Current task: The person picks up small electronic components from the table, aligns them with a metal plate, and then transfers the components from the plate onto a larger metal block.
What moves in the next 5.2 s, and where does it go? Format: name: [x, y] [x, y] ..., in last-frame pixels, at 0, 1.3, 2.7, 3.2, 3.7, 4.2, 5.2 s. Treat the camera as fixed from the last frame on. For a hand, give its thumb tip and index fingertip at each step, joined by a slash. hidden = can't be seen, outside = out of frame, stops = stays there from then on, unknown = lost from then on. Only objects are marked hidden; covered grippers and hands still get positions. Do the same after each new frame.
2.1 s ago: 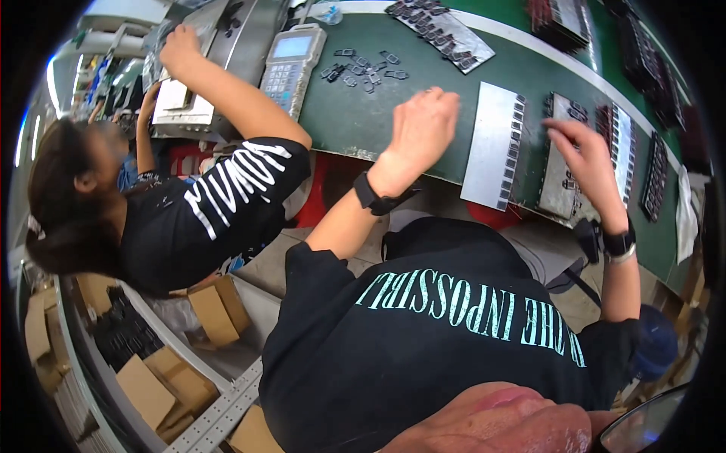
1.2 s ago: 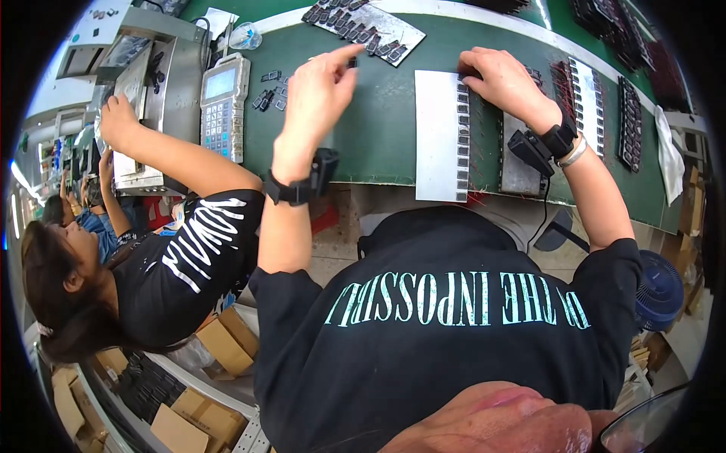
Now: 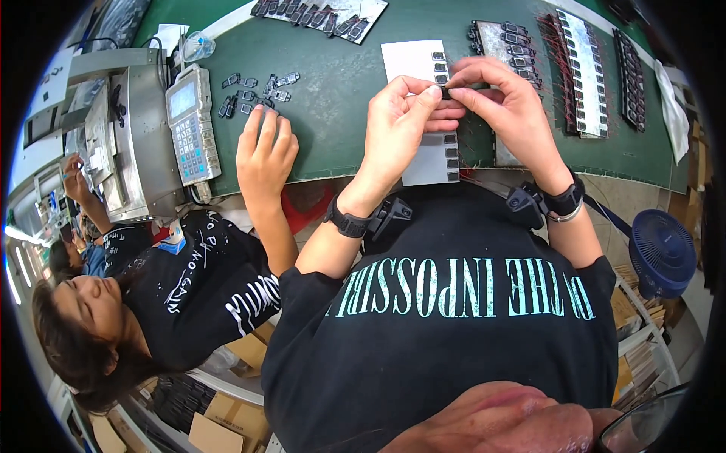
black plastic housing: [441, 93] [439, 93] [432, 87] [438, 97] [461, 116] [527, 150] hidden
small wired speaker component: [446, 93] [443, 93] [444, 86] [448, 97] [466, 116] [531, 152] hidden
left hand: [436, 87]/[439, 89] [429, 88]/[433, 94] [419, 81]/[417, 84] [426, 95]/[418, 96] [458, 115]/[453, 109] [478, 132]/[476, 109] [302, 103]/[297, 94]
right hand: [461, 90]/[454, 82] [457, 100]/[453, 91] [459, 87]/[449, 67] [460, 104]/[459, 105] [476, 118]/[469, 108] [538, 157]/[539, 146] [458, 60]/[449, 50]

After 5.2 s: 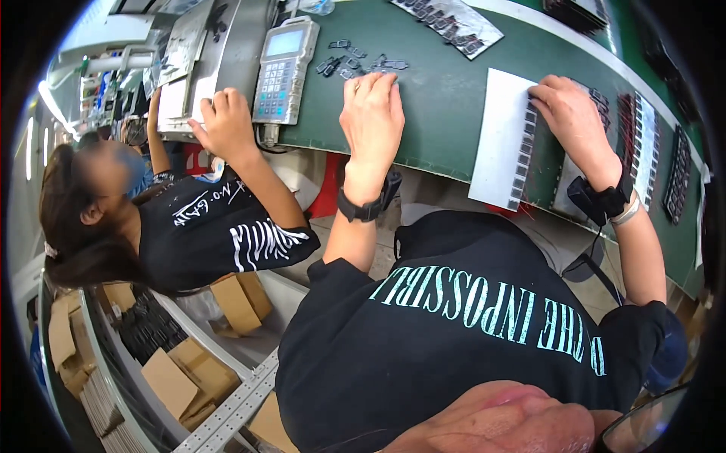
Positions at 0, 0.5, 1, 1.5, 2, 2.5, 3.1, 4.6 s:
black plastic housing: hidden [410, 62] [547, 131] [539, 148] [544, 156] [575, 210] hidden hidden
small wired speaker component: [532, 97] [532, 87] [555, 141] [547, 151] [552, 159] [582, 213] hidden hidden
small wired speaker component: [531, 108] [531, 108] [531, 108] [531, 108] [531, 108] [531, 108] [531, 108] [553, 103]
pile of black plastic housings: [354, 62] [354, 62] [354, 62] [354, 62] [354, 62] [354, 62] [354, 62] [412, 80]
left hand: [396, 87]/[395, 78] [405, 65]/[410, 52] [540, 130]/[547, 120] [533, 144]/[539, 139] [542, 156]/[546, 150] [547, 183]/[554, 159] [477, 121]/[479, 107] [458, 107]/[465, 92]
right hand: [542, 101]/[537, 90] [537, 93]/[535, 80] [554, 156]/[553, 143] [550, 158]/[549, 149] [551, 163]/[550, 150] [579, 223]/[582, 213] [563, 149]/[560, 134] [562, 109]/[560, 98]

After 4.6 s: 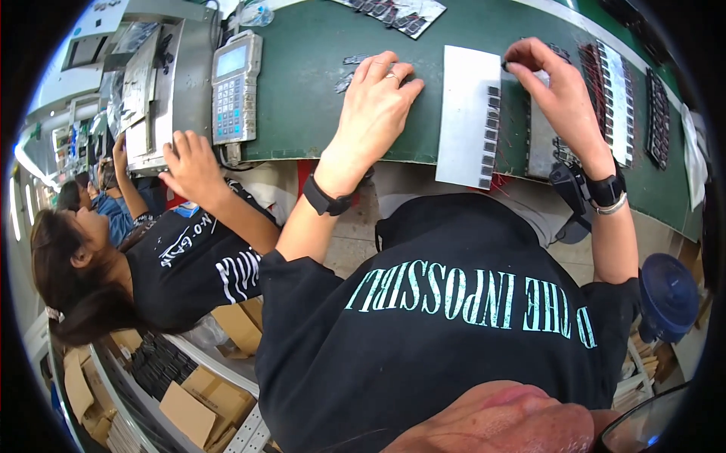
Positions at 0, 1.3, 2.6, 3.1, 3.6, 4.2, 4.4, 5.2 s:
black plastic housing: hidden [423, 69] [471, 95] [468, 102] [503, 27] [499, 28] [501, 28] [513, 31]
small wired speaker component: [506, 66] [567, 126] [477, 95] [473, 100] [507, 29] [505, 27] [506, 28] [522, 33]
left hand: [409, 91]/[413, 75] [409, 76]/[405, 77] [468, 102]/[471, 86] [464, 110]/[466, 96] [455, 98]/[458, 85] [343, 80]/[347, 69] [347, 81]/[352, 70] [503, 35]/[501, 26]
right hand: [518, 71]/[514, 59] [570, 132]/[565, 115] [485, 94]/[480, 86] [474, 106]/[471, 90] [513, 37]/[510, 32] [516, 26]/[510, 14] [517, 32]/[511, 19] [539, 47]/[535, 37]

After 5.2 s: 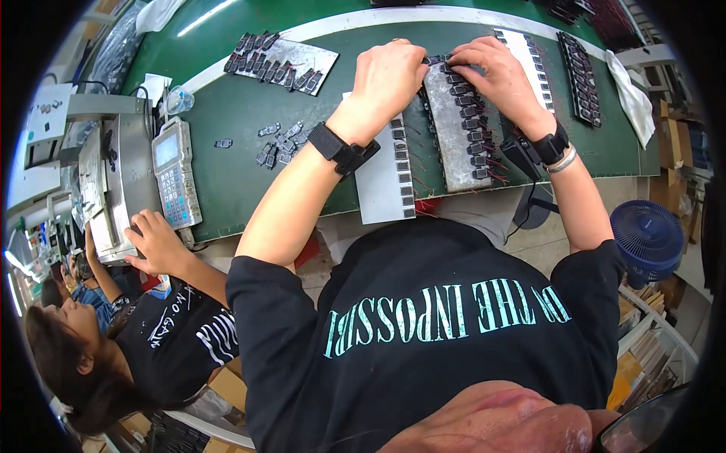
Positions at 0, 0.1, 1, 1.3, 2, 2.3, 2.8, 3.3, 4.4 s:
black plastic housing: hidden hidden hidden hidden [344, 135] [380, 133] [386, 140] [393, 144] [408, 141]
small wired speaker component: [408, 121] [408, 121] [408, 121] [409, 112] [407, 129] [399, 126] [397, 135] [403, 138] [416, 132]
left hand: [426, 67]/[422, 57] [425, 67]/[423, 56] [306, 126]/[303, 122] [320, 124]/[316, 129] [339, 146]/[335, 138] [383, 151]/[383, 132] [387, 149]/[388, 124] [391, 152]/[392, 136] [401, 144]/[405, 134]
right hand: [463, 68]/[458, 59] [467, 69]/[461, 60] [411, 124]/[407, 116] [410, 121]/[406, 109] [406, 132]/[397, 124] [402, 131]/[394, 126] [404, 138]/[398, 129] [405, 140]/[398, 130] [416, 143]/[411, 134]

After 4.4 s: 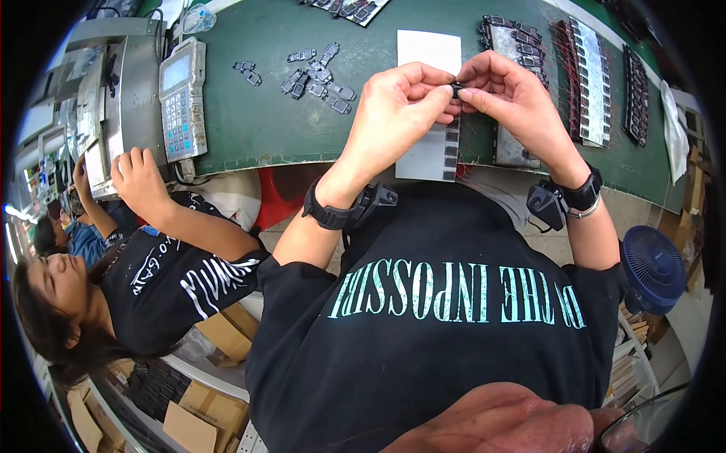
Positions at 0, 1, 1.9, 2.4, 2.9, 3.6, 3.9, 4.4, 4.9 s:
black plastic housing: [454, 88] [458, 88] [448, 69] [451, 48] [460, 61] [464, 67] [465, 77] [494, 10] hidden
small wired speaker component: [458, 88] [462, 88] [454, 69] [455, 48] [465, 61] [468, 67] [470, 77] [500, 11] hidden
left hand: [446, 90]/[450, 82] [449, 83]/[459, 82] [438, 66]/[446, 58] [440, 49]/[445, 41] [451, 62]/[454, 55] [458, 68]/[456, 63] [458, 86]/[450, 72] [431, 76]/[427, 57] [326, 65]/[327, 58]
right hand: [463, 92]/[458, 82] [474, 100]/[475, 89] [470, 78]/[464, 60] [475, 58]/[466, 39] [482, 69]/[480, 59] [477, 70]/[473, 55] [485, 77]/[479, 61] [510, 15]/[507, 6] [472, 64]/[465, 54]

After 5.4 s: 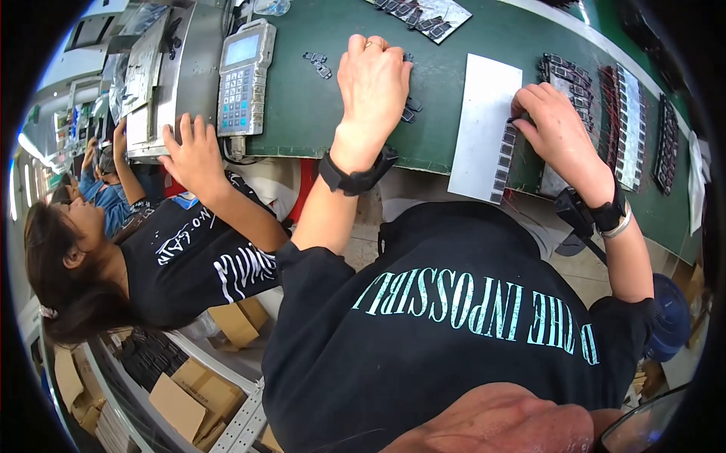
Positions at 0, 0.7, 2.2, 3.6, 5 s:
black plastic housing: hidden [527, 108] [566, 89] [569, 75] [561, 83]
small wired speaker component: [514, 119] [527, 119] [580, 97] [575, 78] [569, 87]
left hand: [402, 65]/[397, 58] [519, 108]/[525, 93] [553, 83]/[543, 75] [542, 63]/[559, 60] [547, 136]/[579, 128]
right hand: [523, 118]/[525, 109] [541, 133]/[539, 118] [610, 115]/[606, 99] [587, 88]/[585, 75] [607, 116]/[599, 100]

